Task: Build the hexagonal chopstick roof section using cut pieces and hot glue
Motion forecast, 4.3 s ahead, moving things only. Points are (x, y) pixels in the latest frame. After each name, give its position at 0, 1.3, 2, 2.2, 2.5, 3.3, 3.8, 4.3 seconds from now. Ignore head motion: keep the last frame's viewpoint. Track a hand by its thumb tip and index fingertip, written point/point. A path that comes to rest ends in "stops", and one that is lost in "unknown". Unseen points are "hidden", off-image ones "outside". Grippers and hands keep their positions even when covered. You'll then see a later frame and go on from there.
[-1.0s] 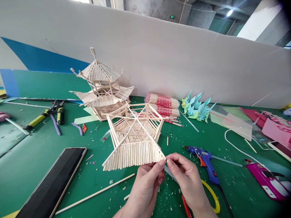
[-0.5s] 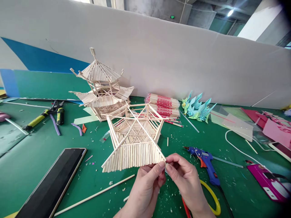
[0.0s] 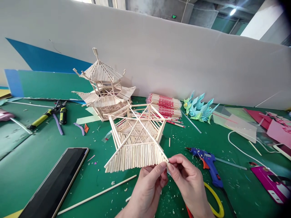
left hand: (167, 163)/(165, 175) (166, 162)/(164, 176) (166, 161)/(163, 176) (164, 161)/(163, 170) (163, 161)/(162, 170) (166, 163)/(163, 172) (166, 162)/(162, 168) (166, 162)/(162, 172)
right hand: (169, 166)/(168, 168) (167, 164)/(168, 168) (168, 164)/(168, 168) (169, 165)/(168, 167) (172, 165)/(170, 168) (169, 164)/(169, 173) stops

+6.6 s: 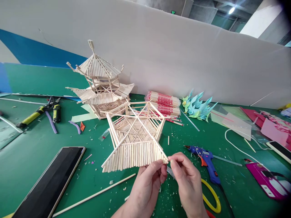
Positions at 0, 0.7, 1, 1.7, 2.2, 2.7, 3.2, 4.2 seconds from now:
left hand: (163, 159)/(164, 167) (168, 160)/(164, 175) (169, 160)/(165, 174) (166, 167)/(166, 179) (165, 161)/(164, 177) (164, 162)/(162, 174) (168, 165)/(167, 183) (166, 159)/(163, 173)
right hand: (172, 160)/(169, 164) (168, 161)/(168, 166) (167, 162)/(168, 167) (168, 166)/(168, 172) (166, 164)/(168, 173) (166, 163)/(168, 173) (169, 164)/(170, 173) (168, 163)/(169, 171)

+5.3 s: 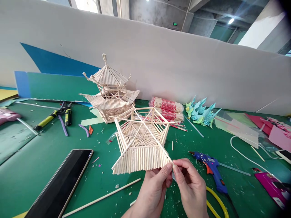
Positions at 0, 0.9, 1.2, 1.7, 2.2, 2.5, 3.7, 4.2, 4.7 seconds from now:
left hand: (173, 163)/(171, 174) (173, 162)/(172, 170) (167, 162)/(170, 173) (163, 188)/(162, 198) (169, 182)/(168, 191) (169, 174)/(170, 180) (173, 166)/(173, 181) (157, 199)/(159, 210) unknown
right hand: (175, 168)/(173, 167) (174, 168)/(173, 167) (180, 166)/(175, 164) (192, 176)/(189, 191) (172, 166)/(175, 174) (174, 164)/(175, 175) (175, 163)/(174, 173) (194, 178)/(190, 177) (209, 208)/(210, 195)

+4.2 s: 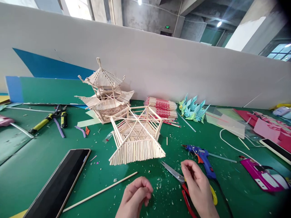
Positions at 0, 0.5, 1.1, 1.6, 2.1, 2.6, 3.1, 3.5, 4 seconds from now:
right hand: (184, 166)/(181, 166) (200, 193)/(200, 181) (182, 162)/(177, 149) (151, 140)/(147, 144) (138, 154)/(139, 160) (129, 146)/(128, 146) (179, 176)/(176, 181) (165, 143)/(161, 136) (155, 128)/(155, 124)

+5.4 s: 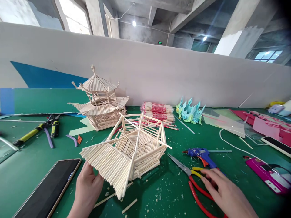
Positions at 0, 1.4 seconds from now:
scissors with red and yellow handles: (194, 177) (210, 158)
blue hot glue gun: (203, 156) (219, 154)
right hand: (205, 176)/(201, 171) (190, 161)/(189, 152)

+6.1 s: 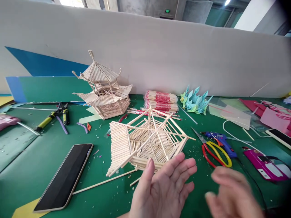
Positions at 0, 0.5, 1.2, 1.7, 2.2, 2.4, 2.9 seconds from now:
right hand: (209, 186)/(212, 177) (265, 175)/(227, 146) outside/(214, 160) outside/(213, 166) unknown

